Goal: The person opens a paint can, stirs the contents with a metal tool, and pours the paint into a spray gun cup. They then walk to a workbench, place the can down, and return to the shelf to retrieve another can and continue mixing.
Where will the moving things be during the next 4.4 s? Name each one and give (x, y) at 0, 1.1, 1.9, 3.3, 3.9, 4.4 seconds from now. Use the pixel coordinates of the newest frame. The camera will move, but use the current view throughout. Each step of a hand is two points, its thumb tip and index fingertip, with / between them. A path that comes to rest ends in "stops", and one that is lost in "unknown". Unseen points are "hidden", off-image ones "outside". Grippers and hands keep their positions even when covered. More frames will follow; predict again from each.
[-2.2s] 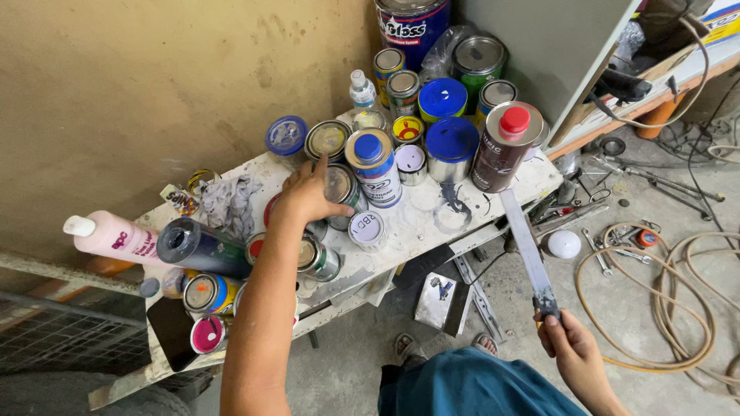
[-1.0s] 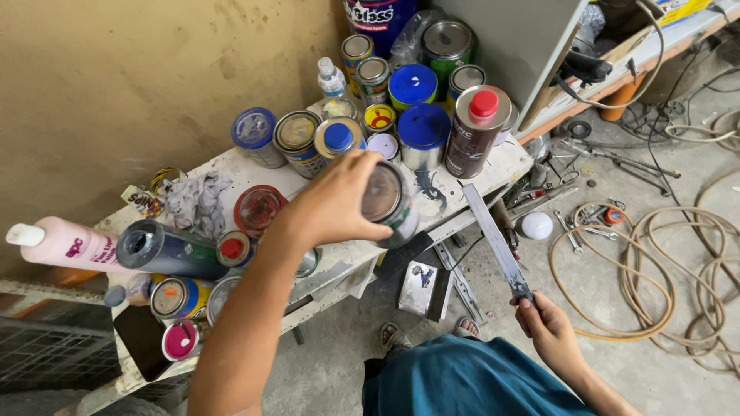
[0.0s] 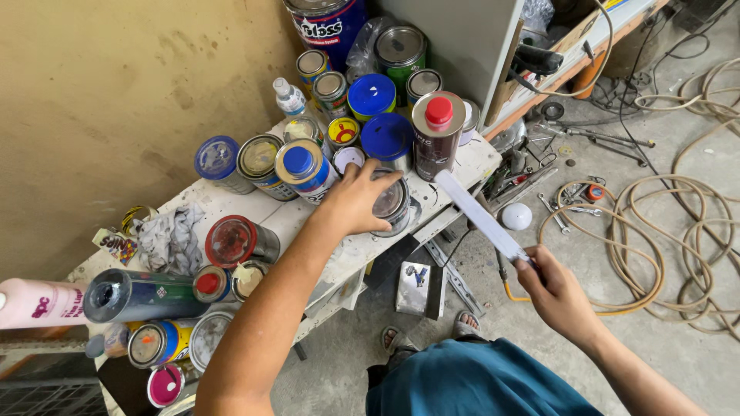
green and white paint can: (388, 206) (388, 205) (388, 206) (369, 203) (369, 203) (382, 207)
round metal paint can lid: (387, 195) (389, 194) (384, 195) (223, 237) stops
long metal spatula: (483, 220) (461, 206) (441, 185) (386, 167) (375, 166) (404, 196)
left hand: (385, 230)/(399, 172) (383, 226)/(402, 171) (390, 226)/(387, 168) (242, 257)/(194, 236) (311, 254)/(287, 226) (402, 230)/(351, 189)
right hand: (519, 265)/(521, 267) (505, 211)/(509, 222) (470, 213)/(457, 219) (376, 180)/(380, 172) (362, 178)/(365, 170) (391, 205)/(389, 200)

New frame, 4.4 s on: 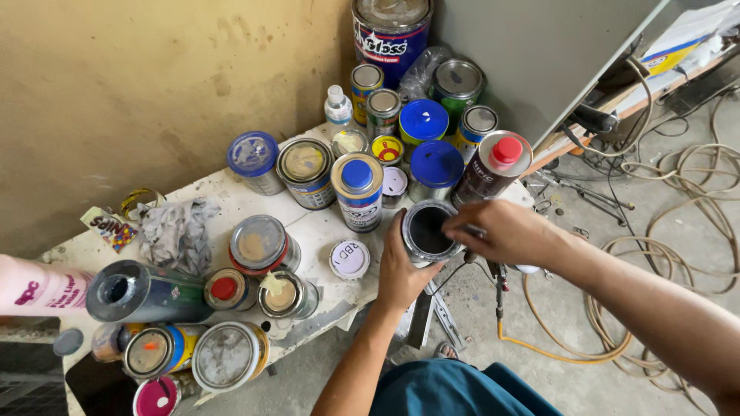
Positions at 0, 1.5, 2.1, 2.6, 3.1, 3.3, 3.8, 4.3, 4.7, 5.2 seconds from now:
long metal spatula: (466, 230) (479, 240) (479, 247) (479, 234) (469, 225) (464, 234) (468, 246) (472, 246) (464, 228) (464, 238)
right hand: (452, 237)/(446, 231) (465, 246)/(455, 237) (459, 248)/(450, 238) (468, 243)/(458, 233) (462, 233)/(454, 225) (459, 239)/(446, 227) (456, 248)/(445, 239) (455, 250)/(448, 239) (462, 236)/(450, 224) (464, 245)/(449, 233)

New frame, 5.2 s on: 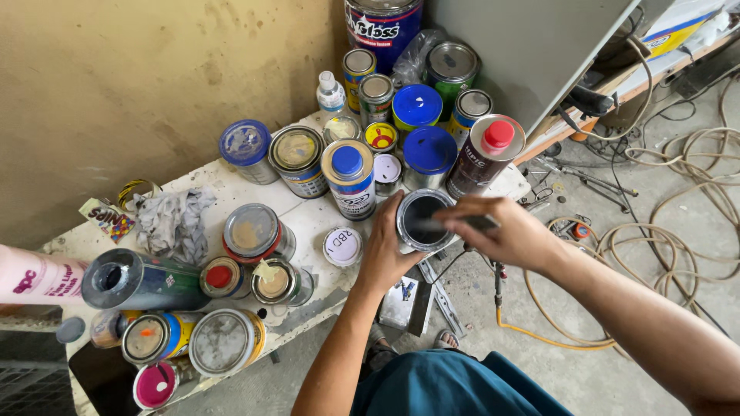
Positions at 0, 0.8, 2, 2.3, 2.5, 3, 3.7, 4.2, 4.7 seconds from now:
long metal spatula: (453, 223) (457, 231) (459, 212) (459, 212) (458, 225) (464, 232) (463, 209) (459, 223) (464, 232)
right hand: (453, 230)/(439, 219) (446, 237)/(436, 227) (454, 216)/(443, 208) (454, 218)/(444, 208) (453, 229)/(441, 221) (449, 235)/(440, 227) (456, 213)/(447, 204) (453, 228)/(441, 220) (450, 236)/(441, 225)

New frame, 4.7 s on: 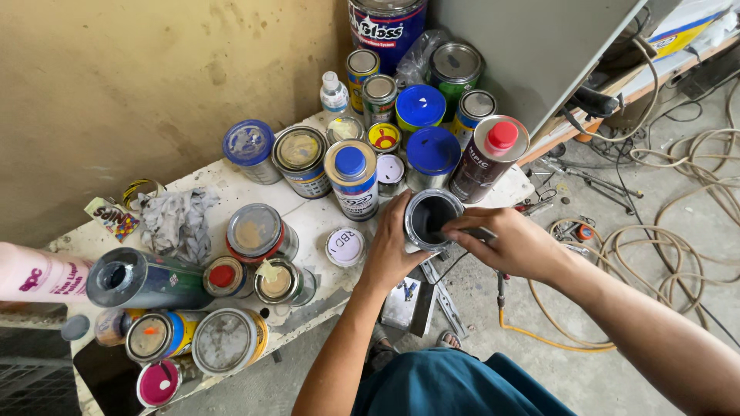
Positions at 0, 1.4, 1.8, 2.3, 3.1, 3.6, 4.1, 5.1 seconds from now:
green and white paint can: (431, 223) (431, 225) (431, 223) (431, 223) (407, 211) (412, 218) stops
long metal spatula: (466, 233) (462, 234) (465, 217) (463, 217) (439, 188) stops
spray gun with cup: (501, 285) (501, 285) (501, 285) (501, 285) (501, 285) (501, 285) (503, 264) (454, 390)
round spray gun cup lid: hidden hidden hidden hidden (525, 247) (525, 247) (525, 247) (454, 373)
left hand: (434, 253)/(406, 192) (434, 253)/(406, 191) (433, 253)/(407, 190) (436, 252)/(408, 192) (435, 233)/(392, 188) (478, 320)/(467, 294) (492, 242)/(494, 247) (467, 388)/(440, 342)
right hand: (452, 238)/(443, 227) (452, 237)/(442, 228) (459, 225)/(451, 214) (463, 223)/(450, 213) (498, 278)/(496, 290) (502, 287)/(523, 270) (495, 259)/(497, 251) (458, 413)/(454, 392)

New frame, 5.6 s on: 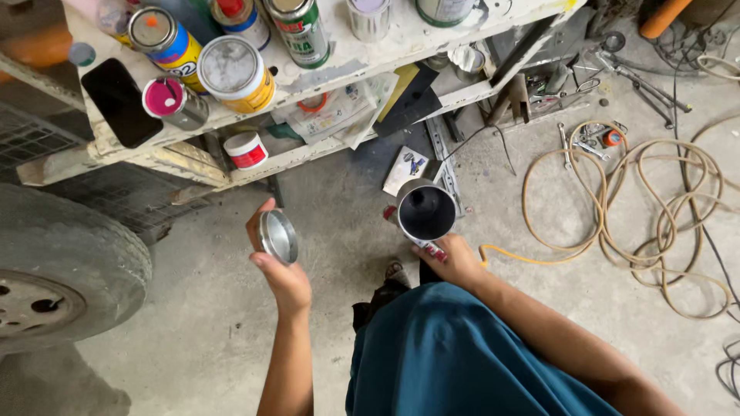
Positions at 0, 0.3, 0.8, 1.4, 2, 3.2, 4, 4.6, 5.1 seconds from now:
spray gun with cup: (424, 228) (422, 225) (417, 203) (424, 191) (490, 165) (485, 121) (477, 140) (482, 128) (483, 137)
round spray gun cup lid: (277, 237) (278, 268) (266, 319) (322, 214) (439, 26) (421, 13) stops
left hand: (251, 259)/(271, 207) (261, 278)/(273, 232) (254, 325)/(259, 300) (336, 218)/(312, 195) (438, 54)/(429, 21) outside outside outside outside
right hand: (416, 253)/(417, 239) (413, 249)/(416, 235) (408, 221)/(416, 225) (418, 216)/(424, 215) (484, 191)/(482, 193) (479, 148)/(483, 163) (473, 158)/(474, 170) (477, 154)/(479, 167) (477, 162)/(481, 176)

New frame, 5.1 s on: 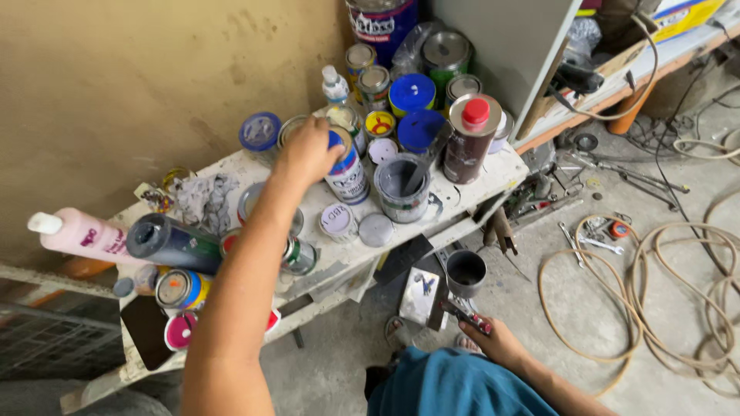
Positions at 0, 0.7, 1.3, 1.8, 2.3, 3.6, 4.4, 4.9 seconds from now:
spray gun with cup: (464, 294) (458, 294) (453, 293) (453, 278) (439, 276) (423, 302) (429, 298) (432, 290)
tall blue and white can: (346, 170) (346, 170) (346, 170) (339, 163) (306, 160) (340, 325) (356, 301) (330, 150)
blue plastic cap: (333, 140) (331, 141) (426, 120) (417, 133) stops
left hand: (341, 146)/(323, 126) (336, 153)/(335, 130) (423, 140)/(425, 112) (358, 161)/(296, 135) (338, 186)/(286, 129) (381, 335)/(367, 274) (387, 326)/(383, 248) (341, 148)/(302, 116)
right hand: (461, 324)/(470, 335) (457, 325)/(462, 329) (454, 321)/(453, 298) (451, 314)/(450, 290) (446, 314)/(441, 287) (440, 333)/(434, 304) (433, 336)/(430, 311) (436, 330)/(429, 297)

